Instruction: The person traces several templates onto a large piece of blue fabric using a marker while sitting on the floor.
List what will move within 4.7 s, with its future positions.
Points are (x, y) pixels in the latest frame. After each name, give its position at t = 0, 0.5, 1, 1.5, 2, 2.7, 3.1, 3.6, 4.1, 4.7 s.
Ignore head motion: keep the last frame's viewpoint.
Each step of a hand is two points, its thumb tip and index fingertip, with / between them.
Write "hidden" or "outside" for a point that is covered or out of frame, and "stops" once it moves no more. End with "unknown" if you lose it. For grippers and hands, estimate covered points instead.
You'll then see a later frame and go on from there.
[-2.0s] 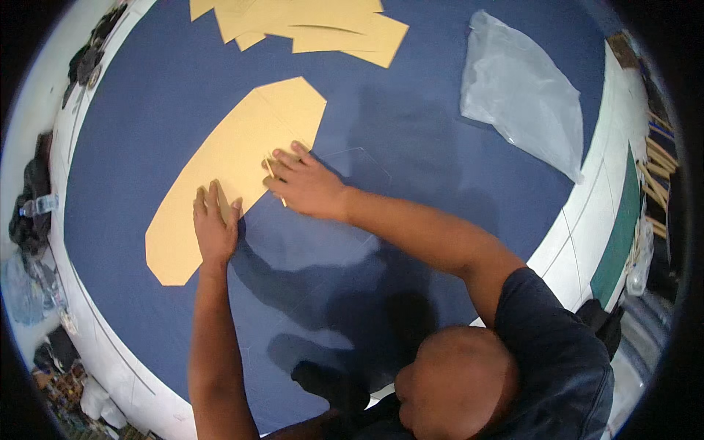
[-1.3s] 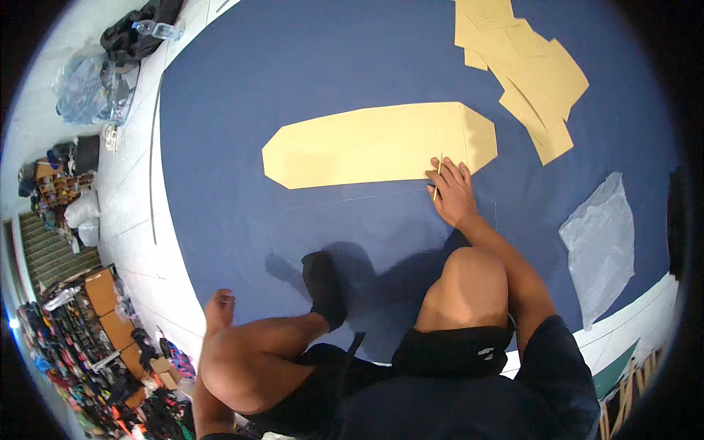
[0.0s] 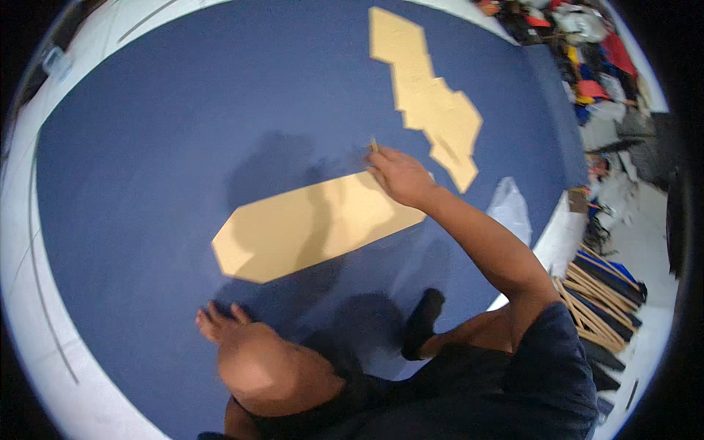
long octagonal yellow paper template: (319, 223) (316, 231) (321, 233) (318, 238) (317, 239) (318, 237) (319, 237) (330, 232) stops
thin yellow marker: (375, 146) (318, 246) (332, 249) (333, 253) stops
left hand: (233, 307)/(208, 306) (222, 308)/(205, 302) (214, 280)/(189, 278) (223, 278)/(186, 270) (223, 280)/(188, 271) (219, 280)/(187, 270) (218, 281)/(187, 272) (208, 282)/(181, 274) stops
right hand: (373, 172)/(372, 162) (311, 260)/(304, 245) (325, 263)/(320, 247) (329, 264)/(321, 251) (329, 265)/(322, 252) (331, 263)/(323, 251) (328, 266)/(321, 252) (331, 269)/(328, 253) stops

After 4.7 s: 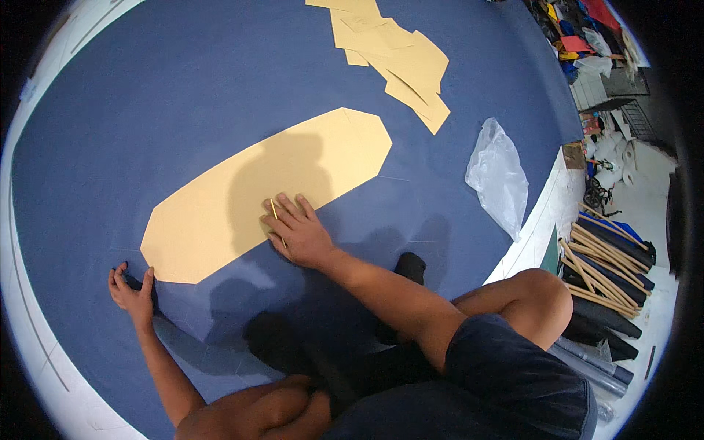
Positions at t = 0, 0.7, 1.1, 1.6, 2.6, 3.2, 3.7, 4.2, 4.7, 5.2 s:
long octagonal yellow paper template: (267, 194) (255, 195) (252, 195) (248, 196) (240, 202) (243, 200) (246, 197) stops
thin yellow marker: (277, 218) (286, 212) (287, 208) (289, 208) (201, 270) (175, 275) (156, 251) (149, 242) (147, 240) (173, 194)
left hand: (147, 271)/(122, 264) (157, 264)/(128, 258) (157, 265)/(130, 260) (241, 236)/(223, 222) (244, 235)/(220, 219) (247, 233)/(227, 218) (254, 234)/(230, 219) (254, 236)/(226, 219) (253, 236)/(224, 218) (254, 237)/(230, 223)
right hand: (271, 237)/(266, 216) (281, 229)/(273, 212) (285, 228)/(276, 210) (286, 227)/(277, 210) (201, 273)/(201, 270) (175, 277)/(178, 270) (156, 251)/(158, 245) (148, 241)/(150, 234) (147, 239)/(149, 234) (167, 202)/(170, 195)

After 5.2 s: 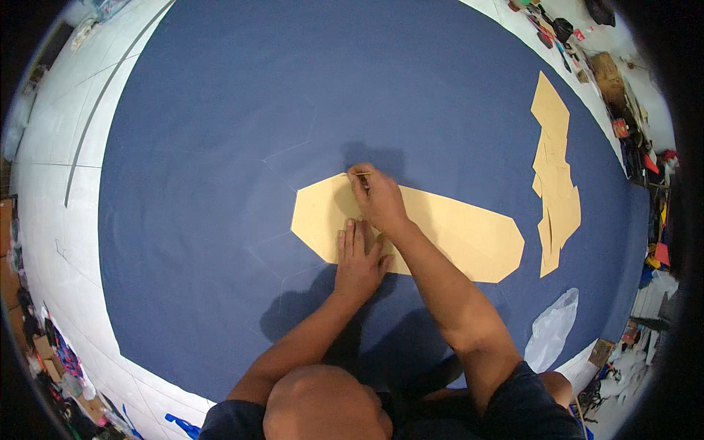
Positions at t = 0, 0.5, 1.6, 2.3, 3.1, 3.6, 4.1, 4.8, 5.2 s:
long octagonal yellow paper template: (411, 229) (413, 230) (415, 233) (428, 232) (440, 234) stops
thin yellow marker: (361, 174) (340, 175) (445, 200) (461, 202) (515, 221) (521, 239) (520, 246) (518, 270) (516, 272)
left hand: (389, 259)/(379, 234) (386, 258)/(379, 231) (385, 256)/(392, 219) (383, 248)/(423, 227) (436, 245)/(466, 232) (444, 258)/(469, 233) (464, 263)/(489, 239) (474, 254)/(496, 258) (475, 256)/(496, 262)
right hand: (352, 176)/(355, 171) (340, 175)/(341, 172) (440, 200)/(440, 196) (461, 204)/(460, 202) (515, 219)/(513, 219) (519, 237)/(517, 237) (520, 244)/(520, 245) (518, 267)/(519, 266) (516, 270)/(517, 271)

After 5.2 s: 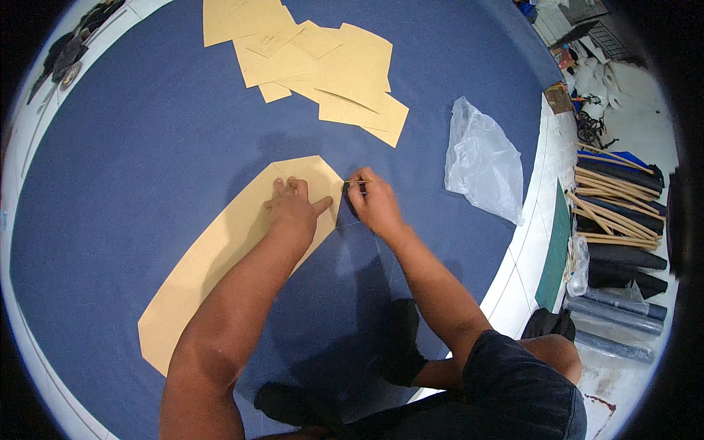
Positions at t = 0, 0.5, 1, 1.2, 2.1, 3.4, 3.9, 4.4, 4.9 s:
long octagonal yellow paper template: (243, 255) (245, 250) (246, 253) (246, 254) (238, 260) (136, 263) (153, 246) (175, 248) (164, 233)
thin yellow marker: (356, 183) (348, 175) (356, 185) (352, 183) (283, 270) (40, 240) (255, 105) (265, 77) (247, 135)
pile of yellow paper templates: (326, 71) (326, 71) (326, 71) (326, 71) (326, 71) (326, 71) (312, 70) (329, 71) (357, 55)
left hand: (296, 225)/(328, 198) (301, 217)/(328, 190) (303, 216)/(330, 191) (305, 214)/(330, 190) (266, 290)/(264, 251) (164, 322)/(144, 306) (159, 358)/(137, 328) (173, 375)/(142, 337) (176, 379)/(149, 333)
right hand: (352, 182)/(357, 180) (346, 177)/(346, 172) (353, 188)/(353, 182) (350, 190)/(351, 180) (291, 282)/(284, 269) (43, 259)/(48, 233) (260, 109)/(258, 103) (265, 83)/(262, 71) (249, 141)/(239, 131)

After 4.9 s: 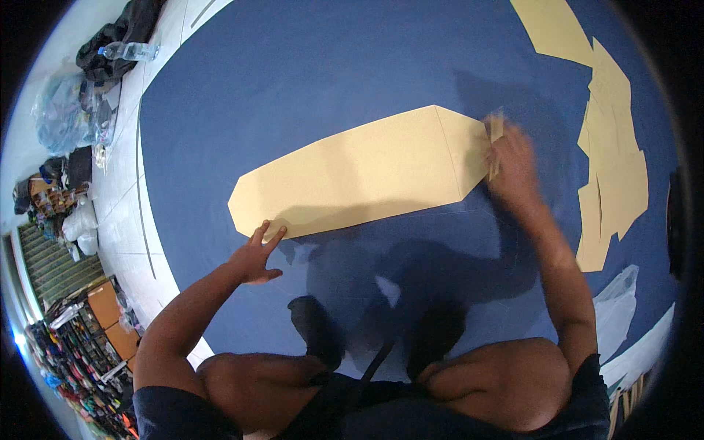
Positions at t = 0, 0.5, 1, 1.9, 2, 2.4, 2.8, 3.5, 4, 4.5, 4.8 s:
long octagonal yellow paper template: (363, 174) (363, 173) (364, 170) (358, 167) (358, 168) (358, 165) (360, 166) (359, 168) (370, 168) (376, 167) (375, 166)
thin yellow marker: (492, 148) (486, 199) (506, 198) (504, 197) (504, 197) (505, 193) (507, 192) (502, 192) (521, 188) stops
left hand: (279, 277)/(284, 228) (293, 252)/(289, 219) (260, 190)/(240, 176) (263, 189)/(242, 174) (263, 189)/(242, 174) (264, 189)/(243, 173) (264, 190)/(244, 173) (263, 190)/(241, 174) (258, 190)/(238, 175) (254, 189)/(235, 175) (252, 189)/(233, 174)
right hand: (489, 155)/(487, 137) (477, 212)/(474, 193) (499, 211)/(501, 189) (499, 210)/(498, 186) (499, 210)/(498, 186) (501, 209)/(498, 183) (502, 211)/(500, 184) (497, 211)/(495, 184) (511, 202)/(512, 179) stops

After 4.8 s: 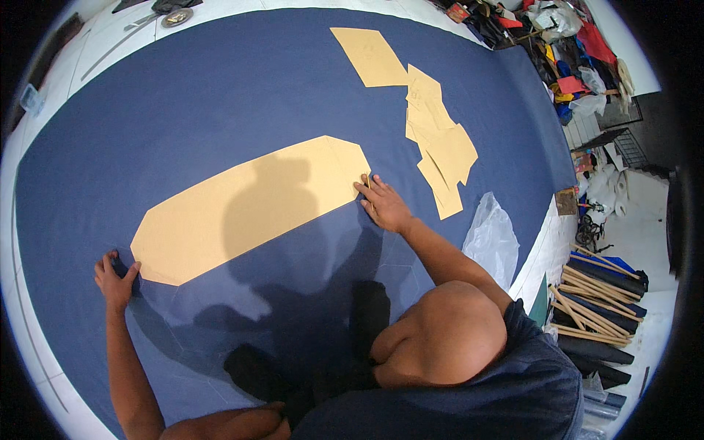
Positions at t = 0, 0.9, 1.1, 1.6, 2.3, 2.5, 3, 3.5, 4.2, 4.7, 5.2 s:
long octagonal yellow paper template: (251, 208) (249, 204) (242, 208) (241, 208) (238, 212) (250, 206) (247, 208) (234, 211) (207, 217) (210, 215) (214, 213)
thin yellow marker: (367, 186) (379, 185) (376, 185) (376, 184) (373, 186) (380, 188) (373, 185) (285, 130) (169, 277) (174, 279) (143, 268)
left hand: (134, 266)/(112, 252) (147, 261)/(122, 247) (149, 261)/(122, 248) (150, 261)/(123, 248) (145, 262)/(123, 242) (154, 250)/(155, 233) (196, 257)/(163, 232) (211, 250)/(180, 227) (215, 238)/(185, 228) (219, 236)/(190, 226) (220, 236)/(199, 225)
right hand: (364, 202)/(358, 183) (375, 200)/(367, 182) (377, 196)/(368, 180) (377, 197)/(369, 179) (376, 198)/(368, 180) (379, 200)/(372, 182) (368, 199)/(359, 181) (294, 147)/(286, 141) (168, 277)/(168, 273) (173, 278)/(174, 274) (143, 270)/(144, 264)

